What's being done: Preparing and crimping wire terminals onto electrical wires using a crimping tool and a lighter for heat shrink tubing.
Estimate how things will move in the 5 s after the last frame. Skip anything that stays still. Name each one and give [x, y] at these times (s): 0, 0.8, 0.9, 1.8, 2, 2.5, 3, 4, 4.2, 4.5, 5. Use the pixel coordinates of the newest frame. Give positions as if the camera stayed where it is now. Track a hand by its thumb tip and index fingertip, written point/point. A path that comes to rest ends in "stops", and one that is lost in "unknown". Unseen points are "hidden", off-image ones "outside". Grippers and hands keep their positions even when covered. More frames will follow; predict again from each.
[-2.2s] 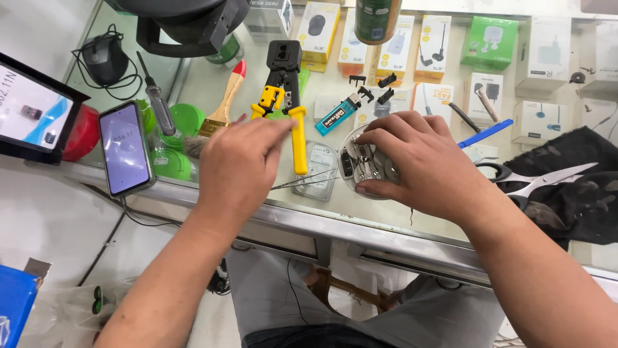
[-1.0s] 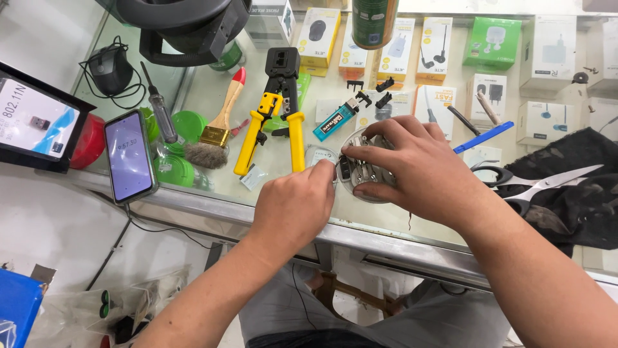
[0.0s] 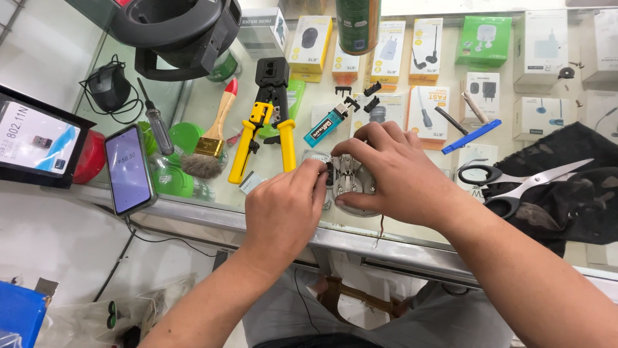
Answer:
round white socket base with metal contacts: [361, 181] [360, 181] [360, 181] [353, 184] [352, 185] [349, 184] [348, 181] [349, 183] [348, 186] [348, 187] [344, 189]
metal tweezers: hidden hidden hidden [297, 198] [299, 194] [302, 186] [302, 176] [285, 195] stops
left hand: [323, 175]/[321, 174] [306, 177]/[322, 165] [306, 178]/[323, 165] [313, 176]/[320, 173] [312, 173]/[315, 169] [311, 176]/[315, 171] [308, 175]/[313, 168] [312, 175]/[324, 171] [308, 178]/[320, 174] [306, 179]/[322, 176] [314, 184]/[311, 183]
right hand: [339, 203]/[336, 155] [334, 199]/[326, 162] [334, 199]/[327, 163] [334, 203]/[332, 163] [332, 203]/[330, 169] [335, 203]/[328, 166] [332, 196]/[330, 175] [333, 200]/[329, 185] [333, 203]/[330, 189] [333, 203]/[332, 185] [328, 200]/[324, 173]

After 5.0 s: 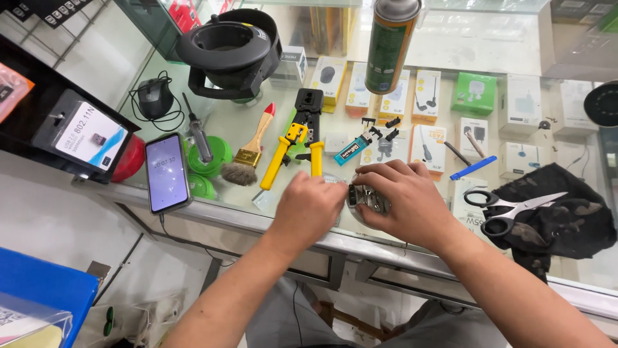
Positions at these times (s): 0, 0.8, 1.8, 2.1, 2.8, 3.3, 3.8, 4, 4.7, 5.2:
round white socket base with metal contacts: [374, 199] [371, 188] [375, 187] [365, 187] [359, 187] stops
left hand: [346, 194]/[342, 193] [343, 200]/[345, 196] [342, 202]/[347, 192] [336, 191]/[339, 185] [332, 187]/[335, 182] [330, 182]/[335, 178] [326, 182]/[333, 180] [322, 177]/[326, 177] [326, 177]/[327, 174] [325, 154]/[320, 161]
right hand: [360, 208]/[357, 184] [360, 192]/[358, 188] [354, 183]/[354, 188] [352, 182]/[346, 184] [340, 196]/[339, 175] [341, 191]/[335, 174] [340, 193]/[337, 182] [338, 191]/[337, 181] stops

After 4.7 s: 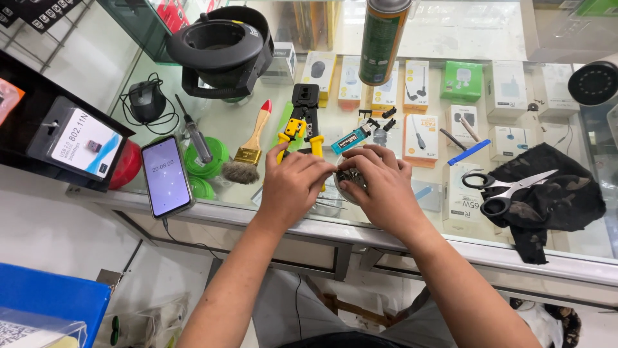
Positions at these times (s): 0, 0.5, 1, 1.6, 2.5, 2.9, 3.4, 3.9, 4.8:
round white socket base with metal contacts: [362, 179] [362, 180] [365, 184] stops
short black wire: [338, 169] [341, 165] [324, 169] [350, 159] [364, 166] [350, 174] stops
left hand: [333, 172]/[334, 168] [331, 149]/[327, 156] [306, 142]/[307, 134] [345, 199]/[335, 174] [343, 194]/[338, 176] stops
right hand: [342, 185]/[342, 172] [342, 186]/[343, 176] [335, 180]/[344, 184] [348, 163]/[348, 160] [381, 160]/[383, 154] [374, 168]/[373, 172] [348, 172]/[353, 174] [350, 171]/[351, 173] [366, 166]/[356, 169]

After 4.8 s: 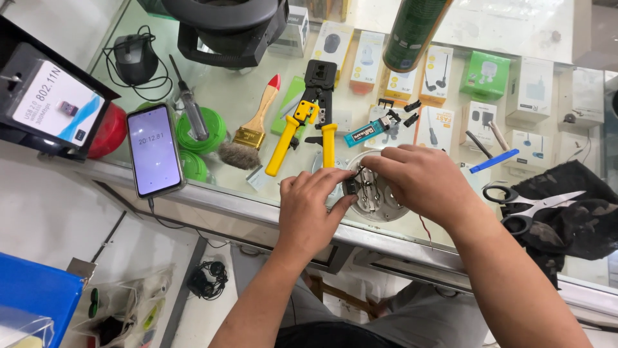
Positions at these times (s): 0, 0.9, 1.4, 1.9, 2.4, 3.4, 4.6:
metal tweezers: hidden hidden [313, 209] [315, 196] [324, 196] hidden [331, 191]
short red wire: [424, 224] [424, 224] [434, 227] [474, 206] [458, 141] [488, 153] [532, 125]
short black wire: [359, 172] [380, 170] stops
left hand: [354, 197]/[353, 172] [353, 196]/[344, 166] [307, 213]/[318, 204] [316, 194]/[313, 189] [334, 198]/[341, 184] [431, 178]/[421, 184] [320, 156]/[322, 170]
right hand: [385, 164]/[372, 167] [412, 167]/[407, 138] [457, 241]/[431, 223] [474, 213]/[468, 213] [460, 131]/[455, 129] [501, 133]/[491, 129] [524, 123]/[519, 124]

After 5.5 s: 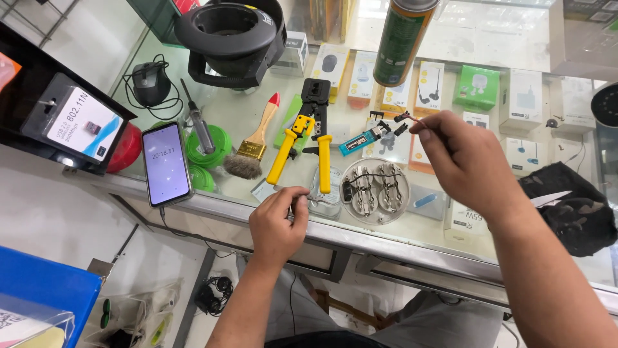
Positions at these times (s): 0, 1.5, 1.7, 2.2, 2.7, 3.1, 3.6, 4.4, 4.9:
metal tweezers: [305, 197] [335, 197] stops
short red wire: [421, 123] [456, 161] [450, 144] [438, 111] [473, 92] [446, 114] [434, 115] stops
teal lighter: [359, 142] [359, 142] [359, 142] [371, 132] [406, 70] [388, 117] [396, 121] [398, 119] [393, 118]
left hand: [304, 196]/[309, 191] [421, 206]/[439, 203] [408, 245]/[421, 237] [372, 144]/[368, 130] [406, 77]/[411, 87] [398, 93]/[395, 130] [403, 102]/[401, 136] [406, 99]/[402, 135] [399, 98]/[397, 131]
right hand: [427, 133]/[417, 131] [477, 149]/[464, 144] [545, 86]/[538, 92] [445, 119]/[434, 118] [478, 97]/[465, 101] [458, 120]/[451, 121] [444, 119]/[440, 117] stops

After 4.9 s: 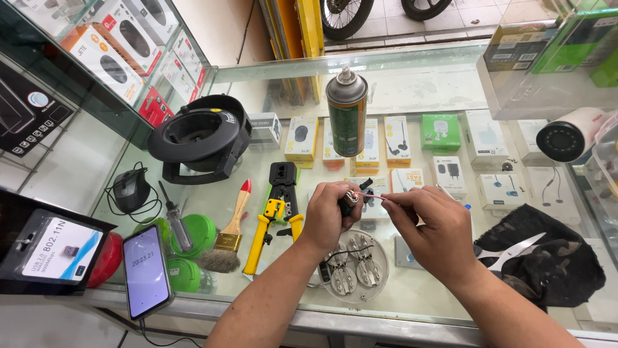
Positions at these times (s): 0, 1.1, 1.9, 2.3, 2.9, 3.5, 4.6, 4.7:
short red wire: [379, 197] [377, 198] [376, 198] [377, 197] [386, 222] [379, 198] stops
teal lighter: [348, 202] [350, 203] [351, 204] [346, 200] [346, 219] [338, 216] stops
left hand: [349, 183]/[355, 212] [354, 184]/[358, 214] [354, 184]/[361, 210] [349, 181]/[359, 207] [349, 230]/[345, 215] [360, 203]/[365, 192] [359, 197]/[362, 183] [360, 195]/[365, 197]
right hand: [392, 200]/[385, 199] [389, 199]/[384, 199] [389, 200]/[384, 198] [390, 198]/[385, 198] [401, 224]/[402, 216] [390, 200]/[388, 194] [389, 199]/[385, 194] [387, 201]/[383, 197]

